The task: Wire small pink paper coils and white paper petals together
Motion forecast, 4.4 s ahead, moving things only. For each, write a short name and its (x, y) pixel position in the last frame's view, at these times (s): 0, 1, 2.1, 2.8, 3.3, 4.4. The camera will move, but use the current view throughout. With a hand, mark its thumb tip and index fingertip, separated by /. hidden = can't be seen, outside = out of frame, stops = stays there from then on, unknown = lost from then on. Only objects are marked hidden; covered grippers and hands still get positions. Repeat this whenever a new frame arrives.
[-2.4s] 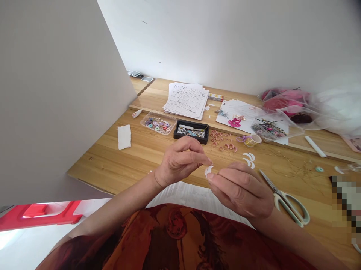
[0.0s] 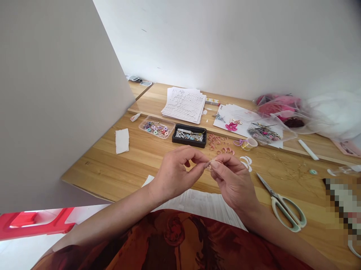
white paper petal with gold wire and pink wrapping: (211, 163) (208, 163) (208, 163) (212, 161) (213, 165) (212, 180)
left hand: (206, 164)/(208, 166) (202, 161)/(205, 164) (203, 163)/(205, 166) (214, 166)/(209, 156) (213, 165)/(212, 166) (206, 176)/(211, 180)
right hand: (212, 161)/(214, 164) (212, 162)/(212, 162) (213, 161)/(214, 164) (214, 158)/(215, 160) (215, 169)/(217, 168) (209, 184)/(214, 183)

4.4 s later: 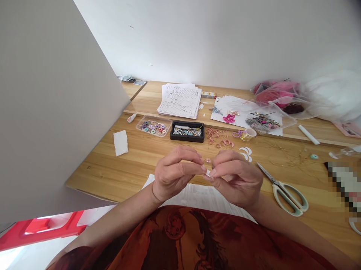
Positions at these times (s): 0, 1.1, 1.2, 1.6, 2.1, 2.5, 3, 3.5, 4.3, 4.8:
white paper petal with gold wire and pink wrapping: (208, 173) (206, 163) (206, 162) (201, 155) (199, 155) (193, 147) (194, 148) (193, 148) (192, 147) (190, 145)
left hand: (202, 170)/(207, 174) (207, 166)/(202, 169) (206, 165)/(201, 167) (200, 156)/(192, 158) (201, 154)/(192, 157) (195, 147)/(187, 151) (195, 149)/(185, 151) (196, 149)/(186, 151) (195, 147)/(186, 150) (190, 145)/(182, 149)
right hand: (207, 177)/(211, 176) (202, 169)/(213, 172) (202, 170)/(212, 172) (205, 163)/(206, 156) (217, 153)/(207, 150) (207, 163)/(198, 164) (210, 150)/(209, 146) (210, 151)/(204, 145) (202, 154)/(203, 143) (199, 166)/(191, 166)

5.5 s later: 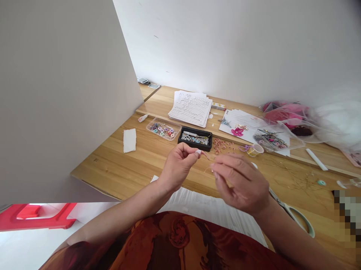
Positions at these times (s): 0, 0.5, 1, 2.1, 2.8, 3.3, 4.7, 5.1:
white paper petal with gold wire and pink wrapping: (201, 152) (200, 151) (200, 152) (214, 165) (216, 166) (211, 157) (201, 147) (207, 151)
left hand: (203, 153)/(194, 154) (203, 153)/(194, 155) (203, 152)/(194, 156) (216, 166)/(208, 169) (217, 167)/(208, 169) (211, 157)/(203, 163) (203, 146)/(196, 151) (207, 150)/(200, 157)
right hand: (217, 173)/(209, 169) (203, 173)/(203, 175) (204, 165)/(205, 161) (216, 161)/(215, 160) (215, 156)/(216, 158) (208, 163)/(210, 167) (204, 169)/(204, 164) (207, 160)/(207, 156)

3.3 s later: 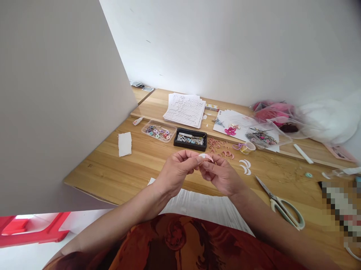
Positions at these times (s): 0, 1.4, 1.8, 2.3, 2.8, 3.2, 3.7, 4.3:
white paper petal with gold wire and pink wrapping: (205, 156) (195, 146) (201, 150) (204, 151) (208, 160) (211, 162) (206, 150) (209, 160)
left hand: (205, 156)/(198, 163) (196, 146)/(190, 152) (201, 150)/(194, 157) (202, 152)/(198, 155) (208, 161)/(202, 163) (212, 162)/(205, 164) (206, 150)/(200, 154) (207, 161)/(203, 161)
right hand: (203, 162)/(205, 166) (199, 168)/(200, 164) (201, 159)/(201, 155) (200, 166)/(200, 170) (212, 161)/(213, 166) (212, 150)/(214, 155) (201, 164)/(203, 170) (209, 162)/(211, 167)

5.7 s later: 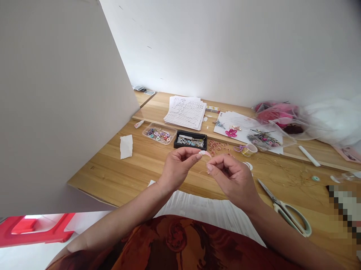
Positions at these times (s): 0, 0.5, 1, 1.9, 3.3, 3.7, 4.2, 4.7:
white paper petal with gold wire and pink wrapping: (204, 153) (207, 159) (207, 155) (208, 160) (203, 151) (205, 155) (207, 156) (204, 153)
left hand: (204, 154)/(201, 152) (208, 158)/(205, 160) (207, 155)/(202, 156) (207, 160)/(207, 161) (204, 151)/(201, 155) (207, 155)/(201, 158) (208, 155)/(204, 159) (206, 152)/(200, 157)
right hand: (208, 166)/(209, 170) (215, 158)/(209, 160) (207, 155)/(209, 158) (214, 154)/(213, 156) (202, 167)/(205, 172) (217, 159)/(215, 161) (205, 156)/(207, 160) (216, 166)/(213, 169)

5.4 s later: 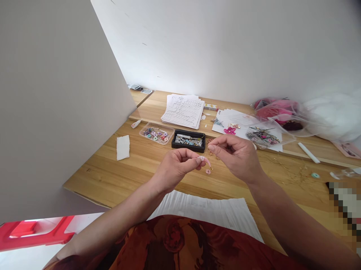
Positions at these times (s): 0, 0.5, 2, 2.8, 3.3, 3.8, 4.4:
white paper petal with gold wire and pink wrapping: (205, 159) (206, 162) (203, 155) (203, 158) (196, 148) (201, 156) (205, 158)
left hand: (207, 157)/(202, 162) (208, 160)/(203, 165) (203, 154)/(199, 159) (205, 156)/(198, 162) (197, 148)/(193, 153) (205, 156)/(199, 160) (207, 158)/(200, 163)
right hand: (210, 146)/(210, 148) (210, 146)/(210, 148) (200, 149)/(204, 152) (209, 147)/(206, 151) (196, 164)/(200, 169) (212, 150)/(209, 156) (206, 146)/(207, 147)

